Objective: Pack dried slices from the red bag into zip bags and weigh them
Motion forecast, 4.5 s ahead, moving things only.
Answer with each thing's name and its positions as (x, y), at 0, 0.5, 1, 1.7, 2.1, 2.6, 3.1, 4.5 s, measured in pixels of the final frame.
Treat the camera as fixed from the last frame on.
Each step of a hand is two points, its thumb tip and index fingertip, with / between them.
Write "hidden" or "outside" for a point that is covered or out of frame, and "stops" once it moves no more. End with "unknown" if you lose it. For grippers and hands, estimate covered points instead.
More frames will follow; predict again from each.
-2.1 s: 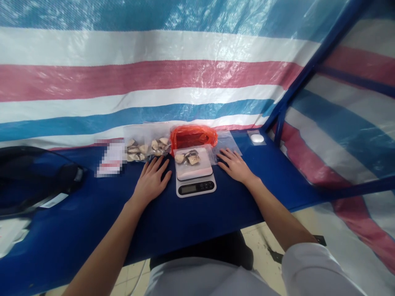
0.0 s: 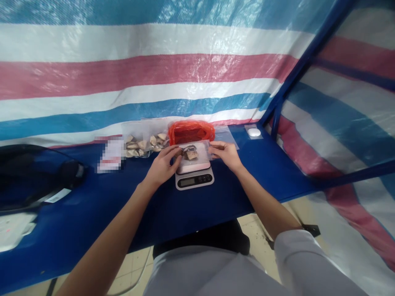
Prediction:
clear zip bag of dried slices: (194, 152) (192, 152) (192, 151) (194, 153) (193, 155) (195, 158) (194, 161) (195, 163)
left hand: (180, 157)/(183, 150) (182, 151)/(183, 144) (192, 135)/(192, 137) (188, 136)/(186, 140) (183, 134)/(185, 137) (182, 140)/(182, 144) (181, 144)/(181, 146) (183, 145)/(183, 147)
right hand: (207, 149)/(209, 144) (204, 147)/(203, 143) (199, 134)/(195, 134) (200, 132)/(199, 131) (198, 133)/(198, 135) (200, 136)/(200, 139) (200, 139)/(200, 143) (195, 141)/(195, 144)

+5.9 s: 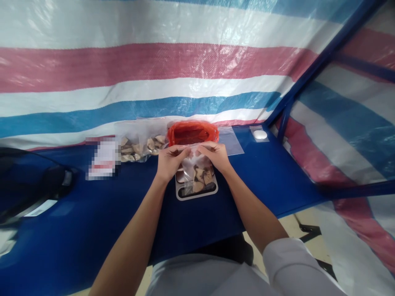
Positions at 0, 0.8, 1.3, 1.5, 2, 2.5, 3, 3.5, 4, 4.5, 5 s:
clear zip bag of dried slices: (198, 169) (198, 170) (198, 170) (198, 170) (196, 169) (195, 171) (195, 170) (195, 168) (181, 154) (152, 132) (133, 135)
left hand: (191, 150)/(191, 152) (190, 149)/(189, 150) (191, 149)/(190, 151) (188, 148)/(188, 150) (190, 149)/(189, 150) (192, 150)/(190, 149) (189, 149)/(188, 151) (184, 147)/(185, 151) (165, 136)/(171, 142) (147, 150)/(143, 135) (128, 147)/(133, 135)
right hand: (197, 148)/(197, 149) (197, 147)/(198, 152) (195, 147)/(197, 154) (197, 147)/(198, 152) (197, 147)/(196, 149) (197, 149)/(196, 153) (198, 148)/(197, 148) (201, 144)/(199, 146) (187, 155)/(186, 151) (158, 130)/(156, 130) (133, 126)/(130, 127)

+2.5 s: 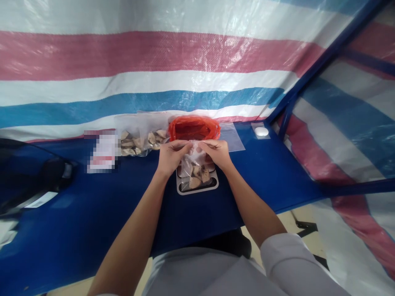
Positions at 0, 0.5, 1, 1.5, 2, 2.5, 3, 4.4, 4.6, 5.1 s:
clear zip bag of dried slices: (196, 166) (197, 165) (196, 163) (183, 148) (154, 125) (134, 128) (134, 132) stops
left hand: (194, 144)/(191, 144) (190, 144)/(189, 146) (186, 141)/(187, 145) (167, 129)/(173, 135) (148, 144)/(145, 128) (129, 140)/(135, 128) (137, 142)/(138, 130) (166, 165)/(167, 154) (166, 167)/(167, 155) (168, 168)/(167, 154)
right hand: (199, 144)/(198, 148) (200, 142)/(199, 143) (203, 139)/(201, 141) (189, 150)/(188, 146) (160, 123)/(158, 123) (134, 119)/(131, 120) (147, 142)/(145, 134) (220, 157)/(216, 149) stops

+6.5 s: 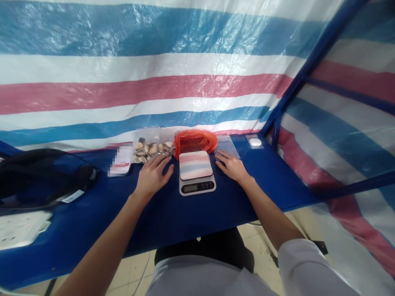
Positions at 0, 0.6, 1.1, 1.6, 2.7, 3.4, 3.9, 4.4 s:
clear zip bag of dried slices: (147, 146) (148, 142) (147, 144) (147, 143) (187, 160) (188, 161) (186, 161) (182, 159)
left hand: (171, 165)/(172, 158) (157, 149)/(159, 142) (154, 154)/(157, 144) (149, 142)/(151, 138) (173, 160)/(170, 158) (190, 151)/(187, 160) (191, 149)/(189, 156) (186, 147)/(184, 154)
right hand: (217, 162)/(214, 157) (217, 160)/(213, 157) (217, 161)/(213, 156) (218, 160)/(213, 155) (197, 154)/(199, 151) (191, 148)/(189, 149) (191, 155)/(191, 154) (188, 150)/(190, 152)

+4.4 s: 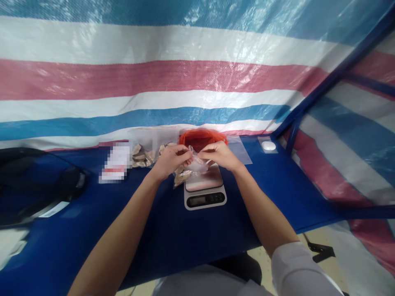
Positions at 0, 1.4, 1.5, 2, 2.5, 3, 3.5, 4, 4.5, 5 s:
clear zip bag of dried slices: (189, 167) (189, 162) (192, 162) (195, 159) (193, 160) (200, 160) (204, 148) (196, 139) (191, 135) (191, 133)
left hand: (195, 153)/(192, 161) (193, 157)/(192, 145) (199, 163)/(194, 144) (198, 158)/(195, 143) (199, 160)/(196, 145) (203, 156)/(202, 155) (204, 154)/(200, 149) (194, 141)/(191, 138) (189, 136)/(185, 129) (189, 130)/(183, 119)
right hand: (197, 157)/(198, 158) (199, 152)/(200, 155) (199, 152)/(199, 155) (201, 145)/(198, 146) (199, 153)/(199, 159) (206, 141)/(202, 139) (217, 133)/(213, 133) (211, 121)/(206, 125) (208, 127)/(206, 131) (204, 135)/(203, 135)

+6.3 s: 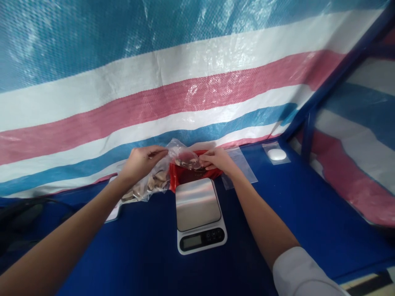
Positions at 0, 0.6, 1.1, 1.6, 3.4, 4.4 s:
clear zip bag of dried slices: (185, 156) (183, 155) (182, 156) (181, 153) (178, 156) (172, 154)
left hand: (169, 153)/(168, 154) (172, 149)/(170, 153) (170, 148)/(168, 153) (169, 151)/(167, 156) (167, 154)/(166, 158) (158, 155)/(157, 155)

